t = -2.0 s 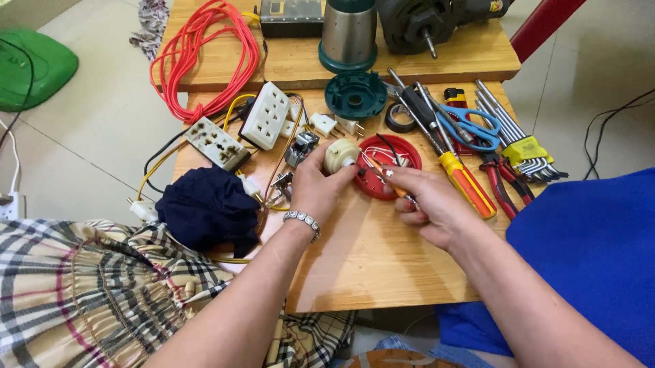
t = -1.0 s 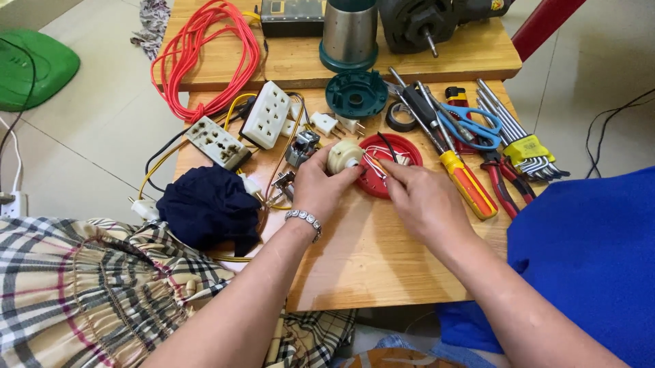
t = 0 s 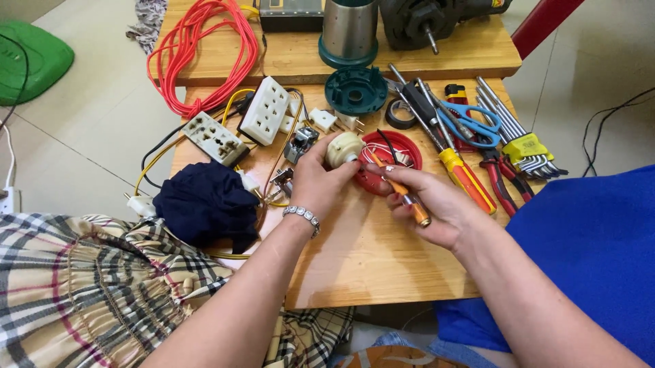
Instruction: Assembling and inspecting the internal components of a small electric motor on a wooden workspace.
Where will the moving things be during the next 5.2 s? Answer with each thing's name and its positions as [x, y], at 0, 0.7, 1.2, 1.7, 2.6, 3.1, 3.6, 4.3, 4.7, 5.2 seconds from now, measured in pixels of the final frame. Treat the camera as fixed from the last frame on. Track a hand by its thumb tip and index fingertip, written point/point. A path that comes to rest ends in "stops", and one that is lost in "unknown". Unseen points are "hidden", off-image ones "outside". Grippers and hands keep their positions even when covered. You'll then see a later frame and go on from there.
small orange screwdriver: [396, 186] [395, 183] [378, 163] [379, 164] [384, 168] [383, 166] [392, 167] [397, 163] [396, 161] [395, 155]
left hand: [362, 167]/[344, 136] [361, 165]/[340, 138] [359, 167]/[341, 141] [361, 169]/[340, 142] [357, 168]/[339, 142] [361, 169]/[341, 140] [364, 170]/[350, 140] [369, 167]/[347, 138] [372, 164]/[350, 135] [374, 168]/[357, 137]
right hand: [388, 172]/[375, 167] [390, 171]/[378, 159] [386, 179]/[376, 162] [387, 180]/[381, 165] [393, 174]/[386, 169] [396, 176]/[386, 171] [407, 173]/[398, 175] [406, 175]/[410, 158] [414, 167]/[410, 168] [409, 165]/[406, 171]

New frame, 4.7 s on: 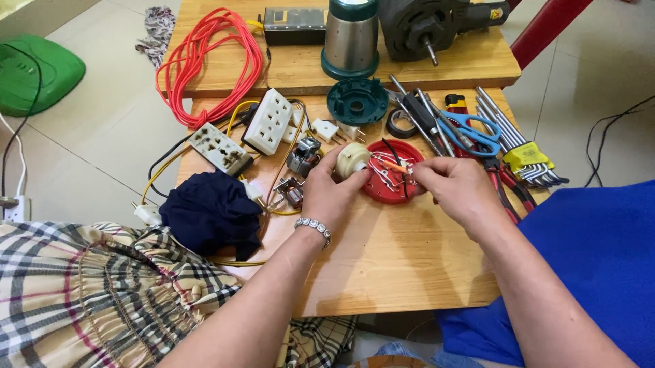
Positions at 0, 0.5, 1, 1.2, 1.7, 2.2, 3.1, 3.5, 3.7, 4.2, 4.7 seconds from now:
small orange screwdriver: [399, 169] [398, 163] [397, 159] [390, 158] [385, 161] [383, 162] [385, 169] stops
left hand: [375, 172]/[353, 144] [377, 176]/[360, 146] [360, 163]/[337, 142] [362, 163]/[340, 142] [364, 167]/[351, 137] [360, 170]/[345, 141] [359, 174]/[350, 141] [357, 179]/[350, 147] stops
right hand: [417, 174]/[412, 175] [412, 172]/[408, 179] [411, 172]/[408, 163] [408, 173]/[398, 159] [404, 171]/[392, 160] [402, 173]/[392, 162] [395, 176]/[383, 167] [394, 181]/[384, 171] stops

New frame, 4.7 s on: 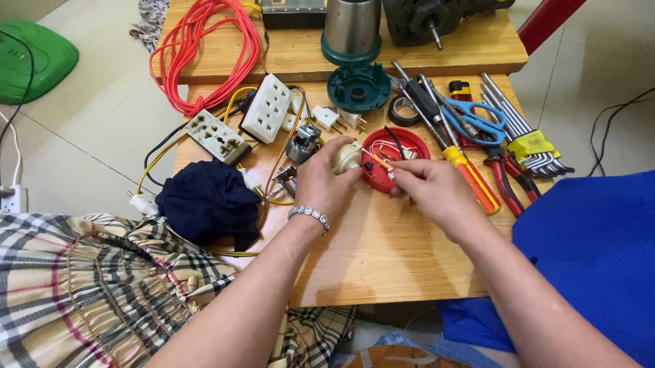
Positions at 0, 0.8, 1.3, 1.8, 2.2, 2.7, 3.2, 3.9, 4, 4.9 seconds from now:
small orange screwdriver: [384, 164] [390, 166] [392, 167] [393, 167] [393, 164] [393, 164] [398, 163] [398, 166] [397, 167] [407, 163]
right hand: [398, 177]/[388, 167] [394, 180]/[384, 161] [396, 181]/[387, 162] [397, 180]/[391, 158] [400, 176]/[395, 162] [405, 176]/[401, 165] [412, 179]/[408, 164] [412, 173]/[402, 173] [413, 178]/[406, 168] [415, 182]/[413, 165]

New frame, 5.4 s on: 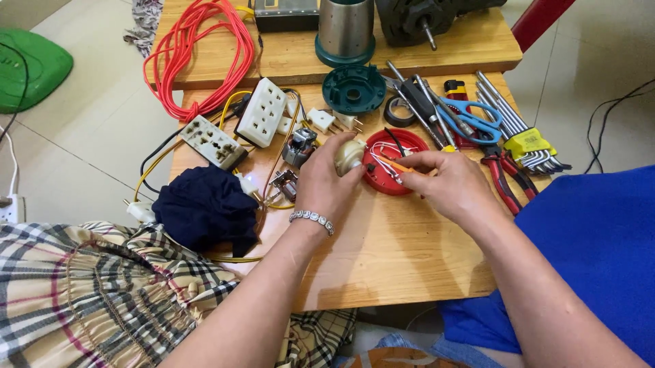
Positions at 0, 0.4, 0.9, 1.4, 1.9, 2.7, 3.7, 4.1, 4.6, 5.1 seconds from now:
small orange screwdriver: [399, 167] [401, 161] [400, 163] [394, 162] [393, 162] [400, 160] [400, 163] [398, 162] [387, 158] [385, 157]
right hand: [408, 181]/[407, 167] [411, 177]/[411, 164] [407, 176]/[407, 165] [404, 172]/[403, 168] [403, 173]/[401, 167] [415, 175]/[407, 163] [408, 172]/[404, 165] [407, 172]/[406, 167] [396, 178]/[392, 161] [400, 169]/[392, 158]

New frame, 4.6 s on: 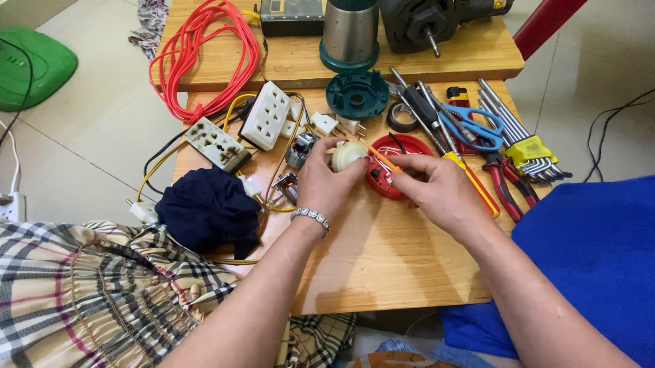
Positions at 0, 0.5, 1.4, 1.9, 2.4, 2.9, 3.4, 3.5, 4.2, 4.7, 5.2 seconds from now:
small orange screwdriver: [387, 162] [385, 161] [387, 162] [386, 163] [380, 164] [386, 167] [382, 165] [393, 175] [385, 171] [397, 181] [382, 166]
left hand: [366, 164]/[345, 143] [359, 166]/[345, 137] [362, 168]/[347, 138] [360, 171]/[349, 141] stops

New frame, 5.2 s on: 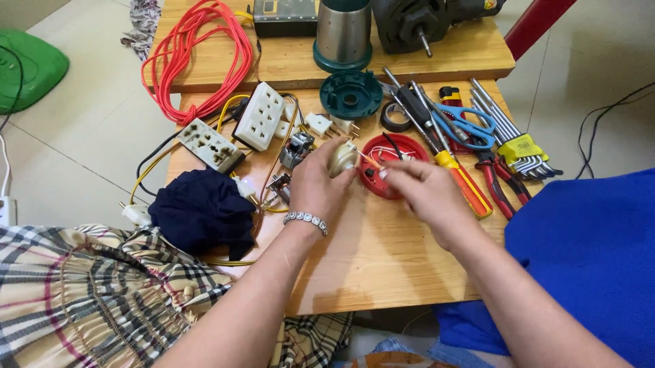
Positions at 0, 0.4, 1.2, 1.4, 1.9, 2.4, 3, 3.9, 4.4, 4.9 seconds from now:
small orange screwdriver: [378, 167] [378, 167] [379, 166] [393, 178] [387, 173] [379, 166] [381, 169] [391, 167] stops
right hand: [386, 175]/[381, 169] [387, 185]/[377, 166] [391, 177]/[389, 163] [392, 172]/[385, 172] [393, 173]/[382, 174] [389, 179]/[382, 173] [395, 178]/[385, 174] [406, 168]/[396, 173] [407, 169]/[402, 172] [405, 179]/[402, 175]

